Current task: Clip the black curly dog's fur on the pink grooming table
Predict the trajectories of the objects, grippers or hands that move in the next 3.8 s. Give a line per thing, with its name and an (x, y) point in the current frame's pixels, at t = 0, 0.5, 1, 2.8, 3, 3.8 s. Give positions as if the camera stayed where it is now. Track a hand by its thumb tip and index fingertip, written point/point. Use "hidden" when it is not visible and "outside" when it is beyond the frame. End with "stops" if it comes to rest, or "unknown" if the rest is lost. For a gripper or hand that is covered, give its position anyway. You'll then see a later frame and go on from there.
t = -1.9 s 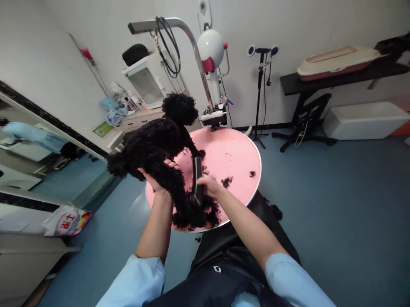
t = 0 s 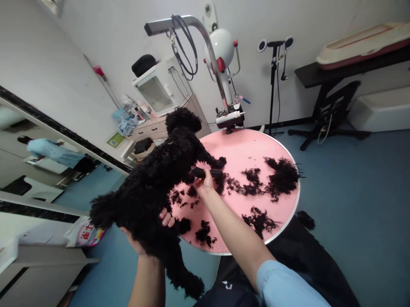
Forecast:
black electric hair clipper: (204, 174) (199, 176) (193, 179) (357, 205) (392, 193) (245, 135)
black curly dog: (156, 181) (156, 179) (155, 180) hidden (196, 159) (213, 145)
right hand: (199, 170)/(197, 173) (193, 171)/(191, 176) (192, 171)/(193, 177) (350, 197)/(337, 192) (374, 190)/(361, 184) (228, 141)/(227, 126)

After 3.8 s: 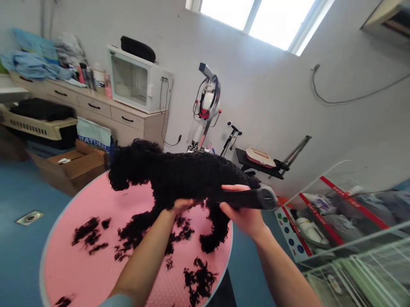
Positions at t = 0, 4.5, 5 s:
black electric hair clipper: (243, 199) (243, 205) (233, 225)
black curly dog: (186, 177) hidden (194, 158)
right hand: (226, 195)/(230, 182) (230, 204)/(237, 199) (223, 218)/(223, 205)

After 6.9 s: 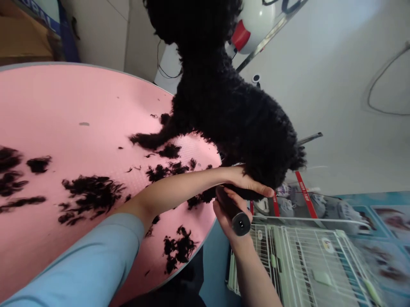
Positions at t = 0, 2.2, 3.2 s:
black electric hair clipper: (232, 210) (250, 214) (263, 239)
black curly dog: (231, 111) (232, 101) (245, 138)
left hand: (276, 196)/(268, 180) (262, 170)/(254, 176) (225, 165)/(231, 191)
right hand: (217, 200)/(226, 190) (234, 220)/(244, 210) (259, 245)/(258, 225)

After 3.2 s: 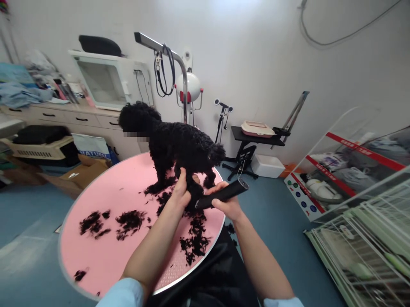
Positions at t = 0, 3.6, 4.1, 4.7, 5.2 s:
black electric hair clipper: (221, 195) (219, 178) (211, 181) (219, 180) (215, 182)
black curly dog: (177, 147) hidden (181, 154) (180, 153) (178, 151)
right hand: (212, 198)/(217, 189) (212, 179)/(213, 176) (203, 187)/(207, 184) (211, 182)/(212, 181) (209, 186)/(209, 182)

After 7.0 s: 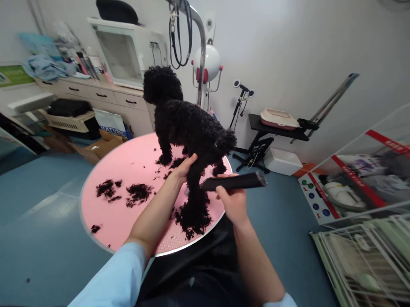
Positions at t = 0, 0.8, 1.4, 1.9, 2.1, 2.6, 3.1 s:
black electric hair clipper: (233, 182) (237, 155) (225, 189) (238, 171) (244, 164) (216, 173) (220, 177)
left hand: (197, 150)/(203, 163) (193, 147)/(203, 152) (211, 153)/(221, 146) (224, 135)/(219, 140) (225, 134)/(220, 140) (216, 138)/(214, 127) (195, 141)/(192, 142)
right hand: (216, 188)/(222, 179) (215, 161)/(223, 155) (223, 187)/(227, 183) (225, 166)/(234, 160) (226, 164)/(236, 158) (207, 175)/(214, 166) (208, 176)/(215, 168)

